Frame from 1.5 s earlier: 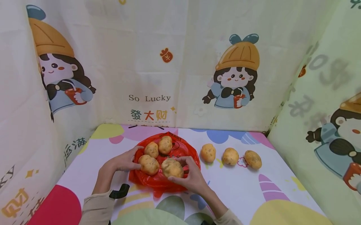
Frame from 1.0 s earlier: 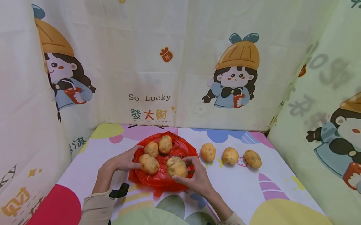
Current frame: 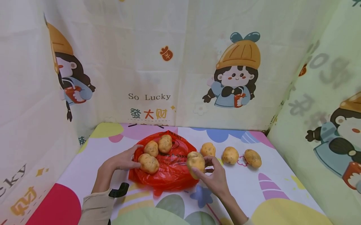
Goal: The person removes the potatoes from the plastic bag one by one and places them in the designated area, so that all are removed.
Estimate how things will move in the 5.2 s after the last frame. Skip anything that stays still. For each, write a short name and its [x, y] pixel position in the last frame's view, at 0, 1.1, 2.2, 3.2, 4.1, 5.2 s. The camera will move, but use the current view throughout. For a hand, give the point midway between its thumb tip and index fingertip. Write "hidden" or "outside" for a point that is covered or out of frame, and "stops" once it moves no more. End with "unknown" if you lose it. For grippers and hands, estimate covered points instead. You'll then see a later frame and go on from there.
yellow-brown potato: [196, 164] [209, 169] [210, 174] stops
right hand: [198, 166] [212, 171] [214, 170] [203, 160] [172, 162] [157, 167]

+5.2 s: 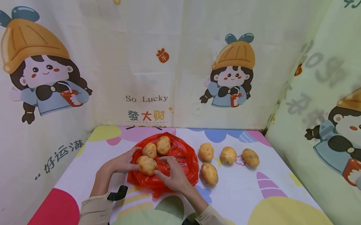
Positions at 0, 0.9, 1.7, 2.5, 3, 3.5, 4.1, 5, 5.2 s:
yellow-brown potato: [147, 166] [146, 164] [147, 164] [152, 164] [160, 167] [165, 168] [175, 163] [193, 162] [197, 161]
right hand: [155, 168] [146, 167] [145, 167] [151, 166] [160, 171] [167, 171] [177, 168] [197, 166] [201, 166]

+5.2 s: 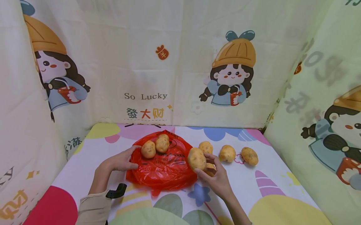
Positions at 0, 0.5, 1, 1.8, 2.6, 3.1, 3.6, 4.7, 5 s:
yellow-brown potato: [197, 160] [206, 159] [214, 160] [225, 164] [227, 170] [224, 169] stops
right hand: [200, 164] [209, 162] [217, 162] [228, 165] [231, 171] [232, 169] [227, 163] [192, 156] [185, 156]

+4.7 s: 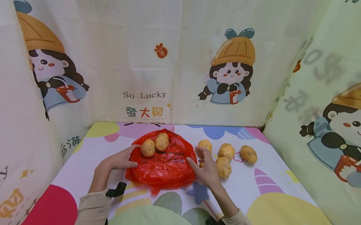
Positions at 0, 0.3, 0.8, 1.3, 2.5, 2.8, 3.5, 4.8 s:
right hand: [191, 155] [184, 155] [176, 152] [170, 151] [163, 146] [161, 145] [160, 142] [162, 141]

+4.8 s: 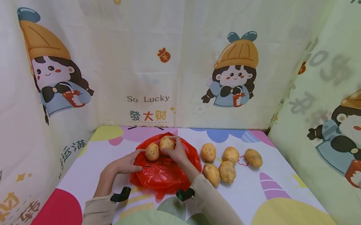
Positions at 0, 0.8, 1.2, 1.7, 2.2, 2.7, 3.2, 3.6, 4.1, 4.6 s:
yellow-brown potato: [167, 145] [170, 148] [170, 151] [172, 154] [177, 157] [184, 158] [189, 159] [193, 161] [201, 162] [210, 163]
right hand: [165, 144] [169, 149] [170, 152] [173, 155] [177, 159] [185, 160] [190, 162] [195, 164] [203, 165] [212, 165]

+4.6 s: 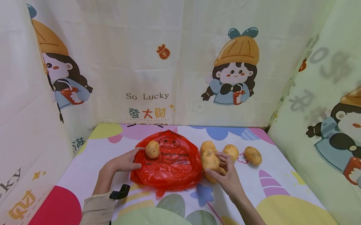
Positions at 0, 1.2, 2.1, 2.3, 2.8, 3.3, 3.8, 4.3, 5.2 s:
yellow-brown potato: [210, 161] [232, 162] [244, 164] [243, 166] [245, 169] stops
right hand: [212, 163] [234, 163] [246, 166] [245, 168] [247, 170] [245, 171] [246, 168] [237, 161] [205, 155]

